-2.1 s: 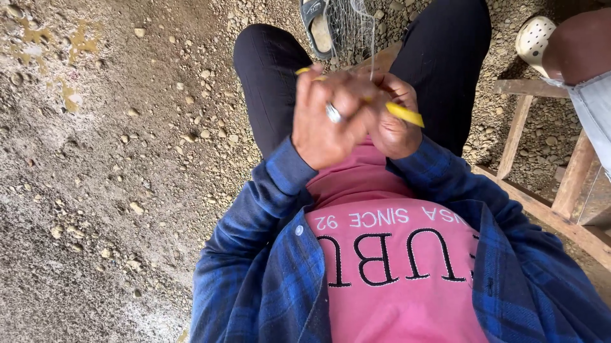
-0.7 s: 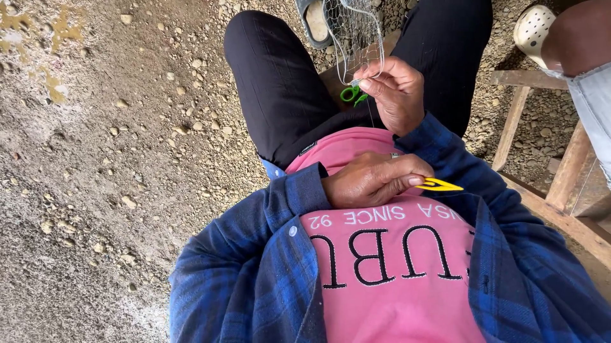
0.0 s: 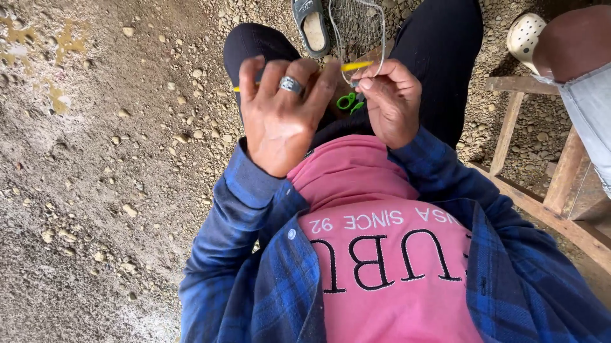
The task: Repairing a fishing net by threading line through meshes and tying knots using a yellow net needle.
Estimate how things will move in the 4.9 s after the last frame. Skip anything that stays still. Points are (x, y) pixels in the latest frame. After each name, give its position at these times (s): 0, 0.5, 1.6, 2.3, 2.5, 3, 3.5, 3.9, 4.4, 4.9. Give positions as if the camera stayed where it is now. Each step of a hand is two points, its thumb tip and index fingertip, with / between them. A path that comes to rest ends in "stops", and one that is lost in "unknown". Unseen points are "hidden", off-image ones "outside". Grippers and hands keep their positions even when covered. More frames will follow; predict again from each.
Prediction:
yellow net needle: (304, 77) (301, 88) (358, 95) (435, 203) (447, 202) (358, 71) (338, 40) (328, 36) (325, 63) (328, 68)
fishing net with weighted cord: (358, 36) (354, 38) (351, 37) (362, 34) (358, 38) (380, 22) (375, 2) outside outside (384, 8)
left hand: (332, 75)/(335, 60) (321, 86)/(325, 74) (350, 96)/(365, 79) (427, 202)/(439, 196) (438, 199)/(452, 195) (348, 83)/(351, 87) (367, 40)/(363, 39) (360, 29)/(362, 18) (356, 55)/(355, 41) (327, 76)/(338, 52)
right hand: (363, 82)/(369, 76) (362, 81)/(368, 75) (358, 98)/(365, 77) (366, 74)/(371, 63) (366, 79)/(370, 65) (387, 61)/(390, 54) (379, 40)/(392, 35) (383, 31)/(398, 11) (412, 34)/(395, 29) (416, 33)/(397, 26)

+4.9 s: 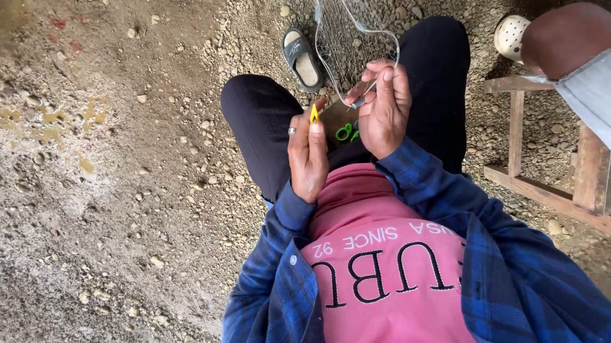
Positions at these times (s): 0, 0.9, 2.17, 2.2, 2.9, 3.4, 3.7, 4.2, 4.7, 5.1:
yellow net needle: (314, 117) (355, 99) (491, 185) (493, 190) (504, 160) (544, 123) (540, 131) (537, 136) (527, 147) (481, 127)
fishing net with weighted cord: (355, 57) (371, 50) (388, 47) (390, 47) (369, 56) (374, 46) (384, 46) (380, 48) (382, 57) (377, 56)
left hand: (314, 125)/(321, 100) (343, 114)/(354, 91) (522, 201)/(530, 210) (526, 203)/(537, 214) (539, 160)/(553, 168) (537, 122)/(602, 113) (547, 130)/(599, 125) (548, 134)/(598, 135) (538, 138)/(578, 141) (498, 122)/(552, 117)
right hand: (389, 73)/(371, 69) (404, 79)/(386, 70) (419, 77)/(419, 49) (421, 76)/(419, 49) (385, 93)/(390, 65) (392, 79)/(394, 58) (398, 79)/(402, 59) (397, 86)/(403, 61) (392, 104)/(401, 74) (407, 98)/(399, 69)

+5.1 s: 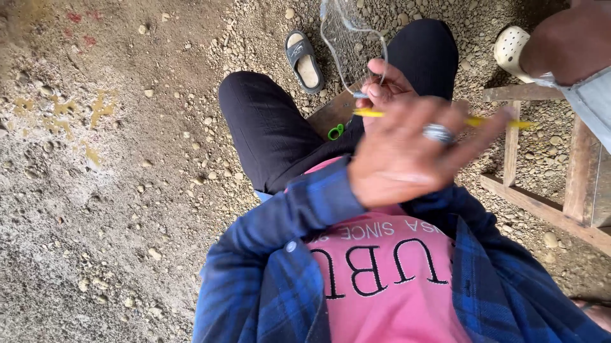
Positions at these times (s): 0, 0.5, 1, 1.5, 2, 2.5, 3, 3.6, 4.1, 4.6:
yellow net needle: (444, 118) (321, 123) (323, 139) (325, 130) (329, 124) (326, 126) (328, 126) (329, 121) (331, 114) (414, 189)
fishing net with weighted cord: (355, 50) (333, 64) (335, 66) (339, 66) (340, 64) (339, 63) (337, 65) (334, 61) (326, 62) (327, 62)
left hand: (462, 114)/(504, 107) (306, 135)/(316, 120) (312, 150)/(318, 133) (311, 142)/(319, 127) (315, 139)/(323, 121) (313, 144)/(320, 127) (314, 144)/(322, 125) (314, 140)/(321, 124) (324, 131)/(331, 114) (427, 188)/(434, 185)
right hand: (383, 91)/(376, 63) (357, 103)/(353, 71) (356, 112)/(357, 77) (360, 110)/(362, 75) (359, 109)/(365, 74) (362, 103)/(357, 71) (358, 107)/(358, 72) (356, 105)/(355, 68) (343, 115)/(353, 69) (345, 107)/(351, 63)

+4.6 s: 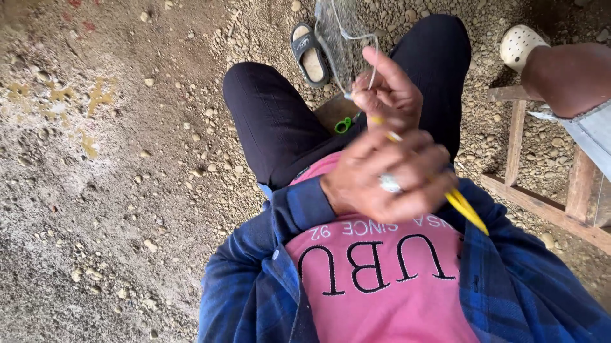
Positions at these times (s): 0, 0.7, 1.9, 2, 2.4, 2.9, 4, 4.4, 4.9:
yellow net needle: (434, 179) (508, 230) hidden hidden (491, 165) (451, 165) (378, 154) (464, 202) (468, 189)
fishing net with weighted cord: (344, 50) (340, 64) (329, 35) (334, 35) (363, 44) (356, 53) stops
left hand: (448, 178)/(457, 175) (480, 200)/(505, 212) unknown
right hand: (360, 97)/(368, 52) (364, 116)/(363, 70) (357, 99)/(381, 107) (358, 97)/(377, 94) (374, 83)/(384, 80) (367, 91)/(379, 86) (363, 97)/(376, 89) (365, 98)/(375, 89) (375, 95)/(375, 88)

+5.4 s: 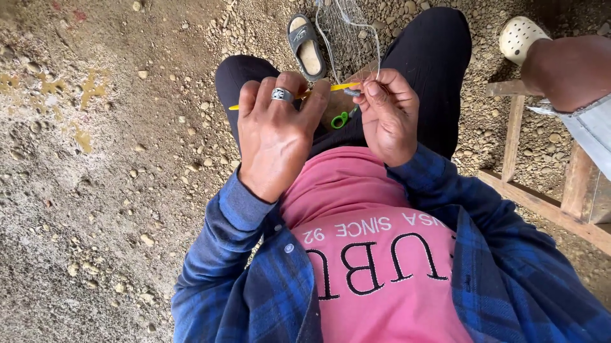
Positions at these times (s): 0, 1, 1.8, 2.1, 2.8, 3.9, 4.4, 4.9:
yellow net needle: (304, 94) (344, 97) (470, 208) (474, 213) (503, 191) (541, 52) (310, 27) (323, 57)
fishing net with weighted cord: (349, 44) (341, 40) (345, 46) (343, 52) (387, 27) (375, 24) (396, 16) (373, 27)
left hand: (320, 97)/(324, 82) (349, 97)/(368, 88) (461, 210)/(477, 201) (477, 222)/(490, 213) (501, 194)/(524, 185) (523, 75)/(551, 39) (307, 28)/(315, 24) (315, 72)/(321, 54)
right hand: (371, 86)/(370, 82) (364, 99)/(362, 90) (369, 87)/(368, 83) (366, 95)/(367, 90) (399, 65)/(398, 61) (401, 60)/(409, 53) (405, 49)/(409, 46) (389, 63)/(398, 60)

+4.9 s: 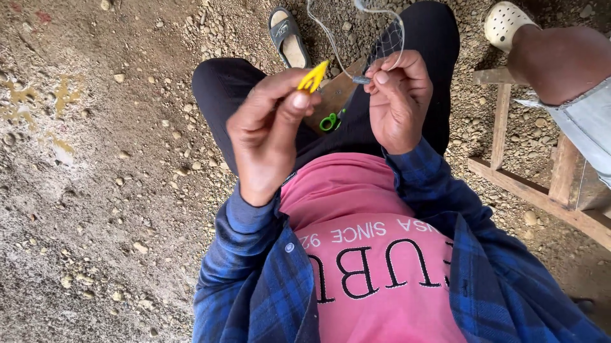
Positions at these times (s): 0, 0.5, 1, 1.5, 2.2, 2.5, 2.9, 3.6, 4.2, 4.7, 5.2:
yellow net needle: (310, 81) (307, 88) (334, 89) (375, 104) (348, 98) (348, 95) (356, 104) (344, 55) (378, 56) (360, 120) hidden
fishing net with weighted cord: (361, 36) (354, 40) (351, 44) (351, 38) (356, 40) (353, 40) (348, 45) (349, 47) (334, 100) (349, 99) hidden
left hand: (303, 97)/(308, 78) (340, 92)/(333, 75) (337, 92)/(352, 78) (401, 132)/(410, 136) (352, 111)/(336, 79) (350, 106)/(338, 75) (360, 107)/(361, 94) (329, 59)/(315, 42) (362, 50)/(352, 57) (365, 58)/(364, 66) (405, 40)/(401, 57)
right hand: (379, 73)/(388, 71) (374, 81)/(381, 77) (371, 97)/(375, 84) (371, 90)/(378, 83) (372, 81)/(379, 76) (370, 83)/(377, 78) (367, 88)/(372, 83) (357, 98)/(360, 95) (359, 99)/(357, 91) (337, 110)/(341, 105) (348, 103)/(358, 105)

